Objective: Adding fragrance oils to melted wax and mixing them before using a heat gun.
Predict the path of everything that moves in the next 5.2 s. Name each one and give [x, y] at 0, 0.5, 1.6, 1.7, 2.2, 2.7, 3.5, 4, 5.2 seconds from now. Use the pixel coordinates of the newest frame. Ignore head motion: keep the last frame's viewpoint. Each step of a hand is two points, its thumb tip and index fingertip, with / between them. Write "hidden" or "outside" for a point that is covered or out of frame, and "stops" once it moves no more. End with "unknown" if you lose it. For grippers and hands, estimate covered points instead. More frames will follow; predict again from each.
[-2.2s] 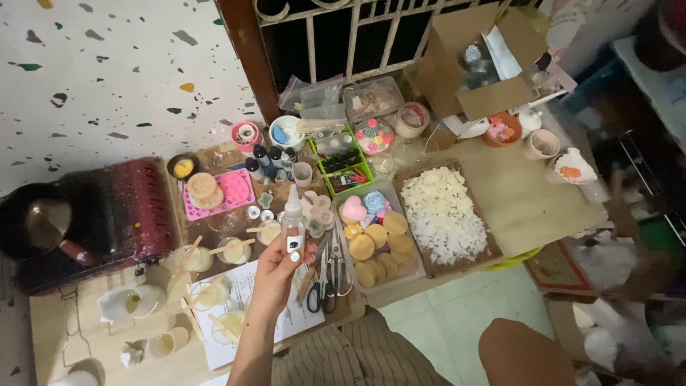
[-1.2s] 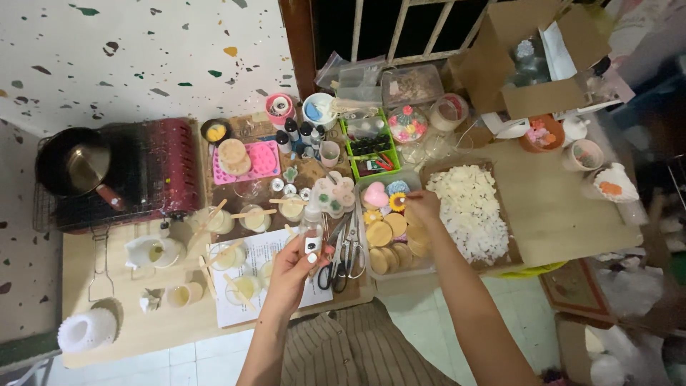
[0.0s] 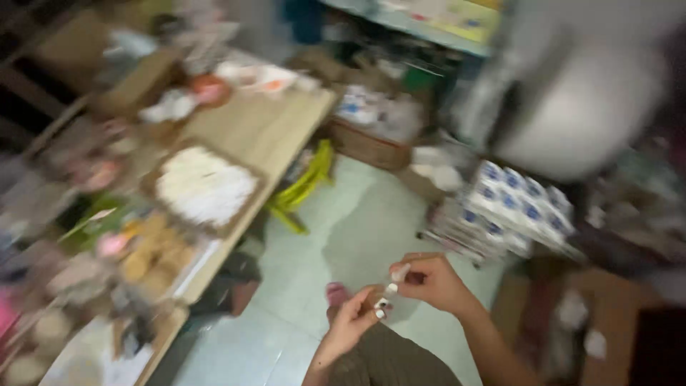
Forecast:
small clear squeeze bottle: [388, 293] [611, 192] hidden hidden hidden hidden hidden hidden hidden
left hand: [379, 310]/[379, 286] [470, 217]/[472, 232] [454, 193]/[435, 176] [435, 209]/[407, 192] outside outside outside outside outside
right hand: [398, 283]/[396, 276] [599, 197]/[610, 193] [511, 202]/[511, 197] [434, 206]/[423, 213] outside [61, 276]/[47, 272] [34, 236]/[31, 228] outside outside

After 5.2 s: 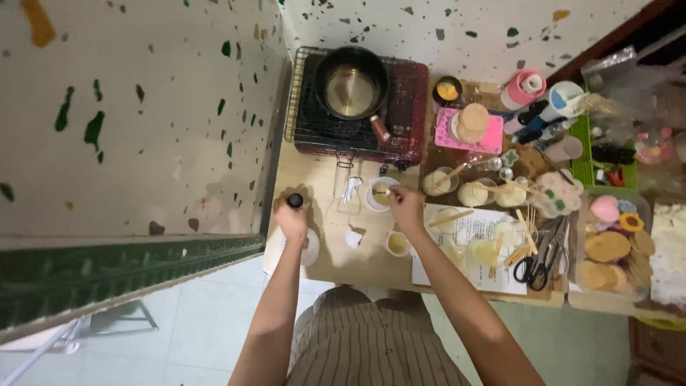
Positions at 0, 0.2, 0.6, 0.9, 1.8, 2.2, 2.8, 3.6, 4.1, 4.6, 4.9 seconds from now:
small metal stirring spoon: [385, 193] [393, 188] [398, 190] [396, 189] [378, 191] [386, 185] [380, 182] [399, 190] [396, 185] [380, 195] [386, 188]
left hand: [306, 205]/[290, 197] [306, 203]/[293, 195] [347, 208]/[338, 191] [389, 206]/[364, 185] [385, 210]/[374, 180] [385, 210]/[374, 182] [385, 211]/[372, 181] [384, 208]/[369, 181] [385, 208]/[374, 183] [385, 209]/[375, 185] [388, 221]/[366, 189]
right hand: [392, 194]/[392, 187] [406, 190]/[406, 184] [411, 186]/[411, 183] [408, 190]/[409, 185] [388, 197]/[380, 189] [397, 185]/[394, 179] [384, 186]/[380, 178] [403, 183]/[404, 182] [404, 177]/[405, 177] [392, 196]/[382, 190] [393, 197]/[386, 192]

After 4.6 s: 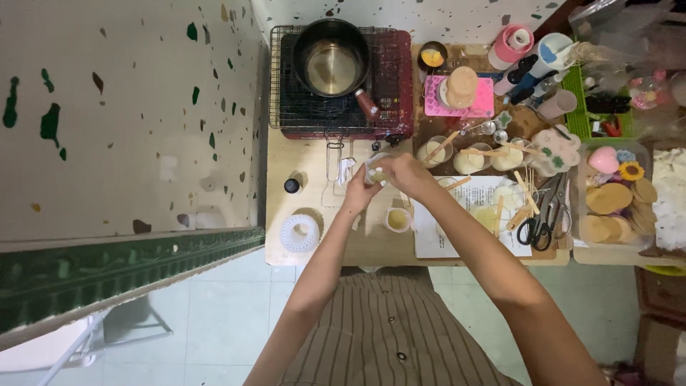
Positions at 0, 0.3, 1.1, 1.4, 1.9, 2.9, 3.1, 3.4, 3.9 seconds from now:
left hand: [382, 185]/[369, 163] [386, 197]/[361, 167] [380, 202]/[358, 173] [379, 202]/[356, 173] [378, 203]/[355, 172] [377, 212]/[358, 174] stops

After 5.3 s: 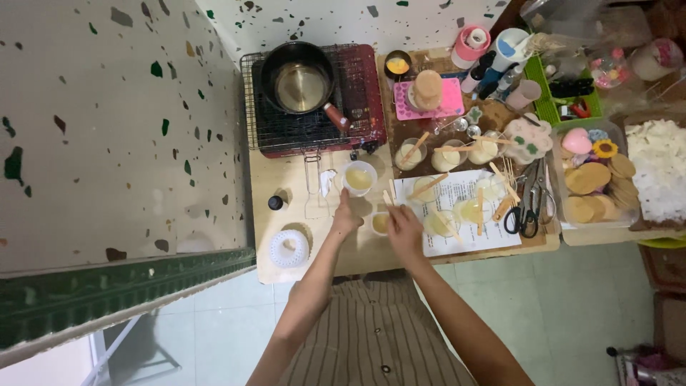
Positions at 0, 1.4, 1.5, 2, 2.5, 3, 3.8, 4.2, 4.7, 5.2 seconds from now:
small metal stirring spoon: [388, 204] [406, 228] stops
translucent plastic pouring cup: [359, 177] [429, 145] [460, 132] [500, 98] [480, 93] [478, 99] stops
left hand: [360, 221]/[343, 187] [359, 191]/[341, 176] [359, 191]/[338, 175] [366, 204]/[350, 190] [357, 226]/[342, 216] [361, 226]/[346, 215] stops
right hand: [391, 219]/[390, 207] [462, 145]/[462, 134] [494, 131]/[496, 118] [522, 85]/[521, 79] [493, 80]/[491, 73] [492, 87]/[487, 82] [492, 88]/[489, 80] [493, 89]/[489, 82] stops

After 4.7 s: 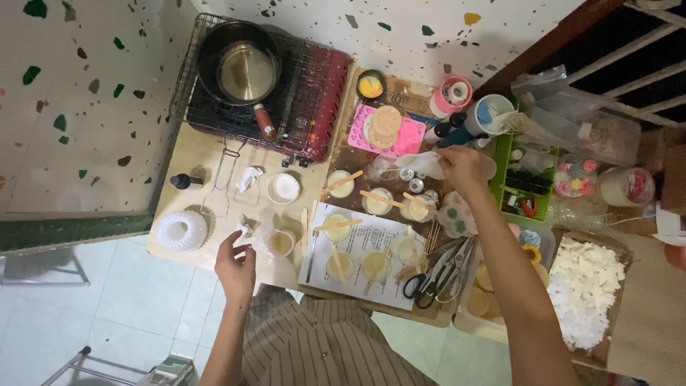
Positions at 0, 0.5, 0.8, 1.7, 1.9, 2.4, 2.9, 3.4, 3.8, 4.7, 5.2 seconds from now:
translucent plastic pouring cup: [422, 164] [422, 165] [422, 166] [429, 162] [429, 163] [424, 167] [421, 166] [433, 154] [336, 175] [275, 185] [266, 186]
left hand: [249, 248]/[239, 233] [250, 247]/[240, 232] [252, 248]/[241, 232] [262, 243]/[253, 227] [262, 244]/[253, 228] [257, 246]/[248, 232] [251, 249]/[241, 235] [243, 248]/[234, 234] [240, 193]/[256, 178] [259, 177]/[270, 171] [197, 190]/[180, 171]
right hand: [440, 160]/[438, 152] [441, 159]/[439, 152] [440, 160]/[439, 154] [452, 158]/[457, 151] [450, 159]/[454, 151] [442, 160]/[443, 152] [438, 161]/[438, 152] [456, 154]/[461, 147] [368, 172]/[372, 164] [295, 195]/[302, 188] [278, 218]/[284, 210]

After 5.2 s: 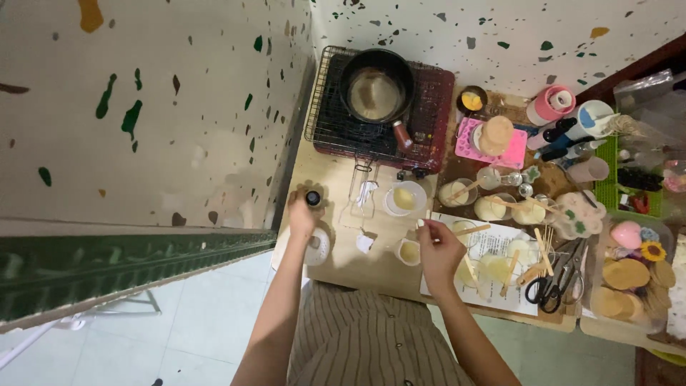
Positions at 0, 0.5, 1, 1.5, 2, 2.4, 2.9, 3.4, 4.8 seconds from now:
fragrance oil bottle with white label: [312, 199] [338, 221] [399, 237] [456, 240] [485, 263] [503, 250] [527, 276] [554, 294] [399, 242]
black bottle cap: [312, 197] [341, 217] [409, 235] [493, 251] [540, 282] [622, 307] outside [618, 324] [588, 293]
left hand: [320, 207]/[306, 190] [343, 226]/[340, 207] [406, 250]/[403, 225] [468, 263]/[463, 226] [483, 281]/[502, 255] [500, 277]/[526, 243] [528, 310]/[560, 277] [548, 333]/[581, 302] [411, 262]/[402, 229]
right hand: [423, 227]/[425, 219] [350, 222]/[357, 212] [401, 238]/[418, 231] [482, 228]/[505, 247] [522, 266]/[551, 260] [588, 304]/[581, 265] [647, 368]/[627, 330] [583, 316]/[599, 308] [664, 225]/[650, 219]

